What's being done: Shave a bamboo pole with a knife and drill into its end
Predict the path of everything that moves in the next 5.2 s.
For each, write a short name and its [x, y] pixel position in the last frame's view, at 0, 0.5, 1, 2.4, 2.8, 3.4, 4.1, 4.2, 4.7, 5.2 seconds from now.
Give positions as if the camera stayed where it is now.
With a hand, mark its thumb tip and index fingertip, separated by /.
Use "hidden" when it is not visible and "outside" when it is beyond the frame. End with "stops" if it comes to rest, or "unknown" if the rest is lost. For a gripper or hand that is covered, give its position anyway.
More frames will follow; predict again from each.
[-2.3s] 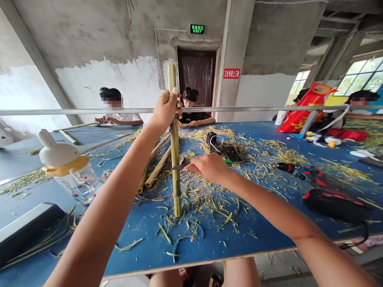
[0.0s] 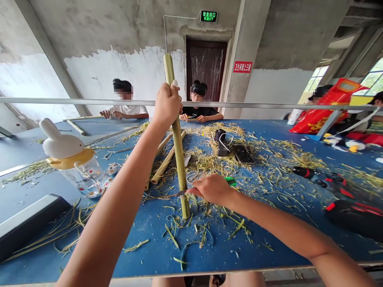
shaved green bamboo pole: hidden [180, 139] [185, 138] [186, 146] [207, 150] [190, 140] [206, 126] [206, 127] [197, 126] [196, 124]
green-handled knife: [193, 191] [192, 192] [194, 167] [235, 146] [250, 103] [195, 65] [189, 155] [190, 155] [192, 150] [175, 126]
right hand: [188, 189]/[198, 187] [190, 190]/[200, 189] [192, 168]/[199, 169] [232, 137]/[221, 145] [265, 89]/[238, 83] [188, 195]/[188, 193] [201, 155]/[203, 154] [201, 154]/[203, 153] [196, 152]/[198, 151] [196, 151]/[198, 154]

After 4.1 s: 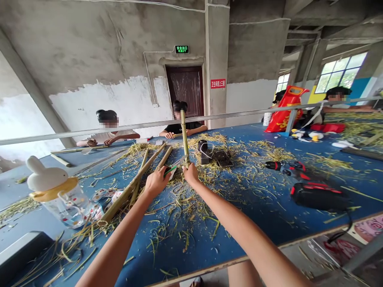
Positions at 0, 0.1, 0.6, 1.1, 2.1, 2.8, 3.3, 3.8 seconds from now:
green-handled knife: [172, 169] [172, 169] [176, 164] [158, 145] [170, 155] [176, 157] [172, 153] [166, 133]
left hand: [171, 172]/[168, 170] [172, 172]/[170, 169] [175, 165]/[172, 167] [165, 147]/[161, 150] [173, 155]/[170, 155] [178, 158]/[173, 158] [177, 153]/[171, 152] [172, 135]/[165, 136]

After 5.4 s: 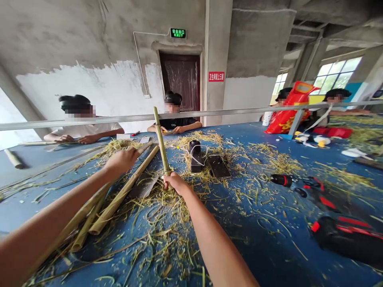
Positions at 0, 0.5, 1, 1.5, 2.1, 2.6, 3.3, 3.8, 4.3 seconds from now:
shaved green bamboo pole: [162, 144] [163, 143] [163, 143] [163, 143] [158, 143] [158, 142] [164, 142] [163, 142] [170, 141]
green-handled knife: [138, 151] [157, 174] [157, 172] [157, 173] [154, 173] [152, 171] [150, 156] [152, 156] [137, 141]
left hand: [143, 156]/[142, 158] [159, 177]/[152, 177] [158, 172]/[152, 170] [159, 175]/[157, 172] [157, 176]/[150, 177] [156, 173]/[149, 171] [154, 159]/[147, 158] [156, 160]/[150, 159] [142, 140]/[135, 144]

